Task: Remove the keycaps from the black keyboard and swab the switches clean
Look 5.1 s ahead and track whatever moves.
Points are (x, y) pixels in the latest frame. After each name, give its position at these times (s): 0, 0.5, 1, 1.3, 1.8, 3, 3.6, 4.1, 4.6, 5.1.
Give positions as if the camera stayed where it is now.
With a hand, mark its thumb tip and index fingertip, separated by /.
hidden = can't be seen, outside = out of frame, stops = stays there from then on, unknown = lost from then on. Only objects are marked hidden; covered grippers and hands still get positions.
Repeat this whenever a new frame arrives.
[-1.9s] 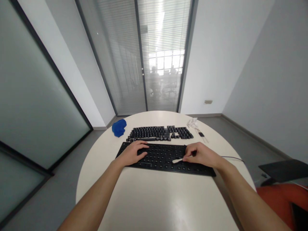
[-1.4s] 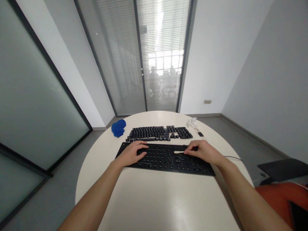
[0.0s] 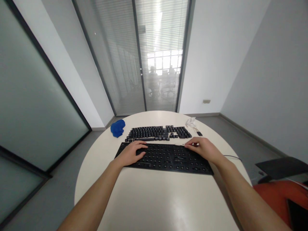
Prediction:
black keyboard without keycaps: (163, 157) (159, 158) (157, 157) stops
white cotton swab: (186, 144) (186, 145) (185, 145) (185, 146) (185, 145) (184, 146) (182, 150) (181, 149) (184, 149) (186, 152)
right hand: (186, 145)/(185, 147) (187, 145)/(186, 147) (185, 146)/(186, 148) (185, 146)/(186, 148) (185, 146)/(186, 148) (185, 146)/(186, 148) (183, 149)/(183, 151) (181, 149)/(182, 151) (185, 149)/(186, 151) (188, 152)/(189, 154)

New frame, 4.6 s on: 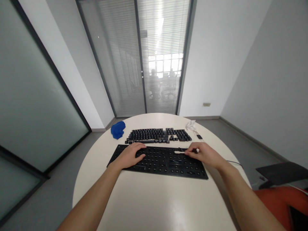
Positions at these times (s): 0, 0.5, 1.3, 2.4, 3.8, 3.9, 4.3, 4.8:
black keyboard without keycaps: (157, 160) (157, 160) (158, 160) (158, 160) (152, 158) stops
white cotton swab: (185, 152) (187, 155) (180, 155) (183, 156) (178, 160) (177, 160) (175, 163) (176, 163)
left hand: (144, 155)/(147, 148) (144, 155)/(147, 148) (145, 154)/(149, 147) (156, 179)/(160, 151) (151, 174)/(153, 149) stops
right hand: (186, 152)/(187, 154) (189, 156)/(190, 158) (182, 155)/(183, 157) (183, 155)/(186, 158) (178, 160)/(180, 162) (178, 160)/(180, 162) (176, 163)/(177, 165) (178, 164)/(180, 165)

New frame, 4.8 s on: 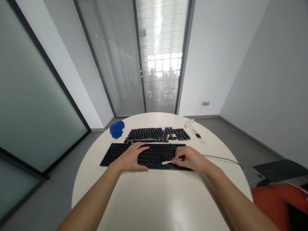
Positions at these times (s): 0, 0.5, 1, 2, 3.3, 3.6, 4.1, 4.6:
black keyboard without keycaps: (148, 156) (147, 157) (146, 156) (143, 156) stops
white cotton swab: (171, 161) (174, 161) (177, 161) (181, 161) (188, 160) (187, 157) (186, 151) (185, 148)
right hand: (173, 162)/(175, 163) (177, 161)/(179, 163) (180, 161)/(182, 163) (182, 161)/(187, 163) (189, 160)/(196, 163) (187, 157)/(194, 160) (186, 150)/(189, 154) (186, 147)/(186, 149)

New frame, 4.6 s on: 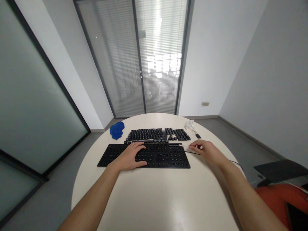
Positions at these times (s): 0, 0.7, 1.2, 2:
white cotton swab: (188, 147) (183, 148) (180, 149) (181, 154)
right hand: (189, 146)/(189, 148) (184, 148)/(183, 150) (182, 149)/(179, 150) (184, 154)/(182, 156)

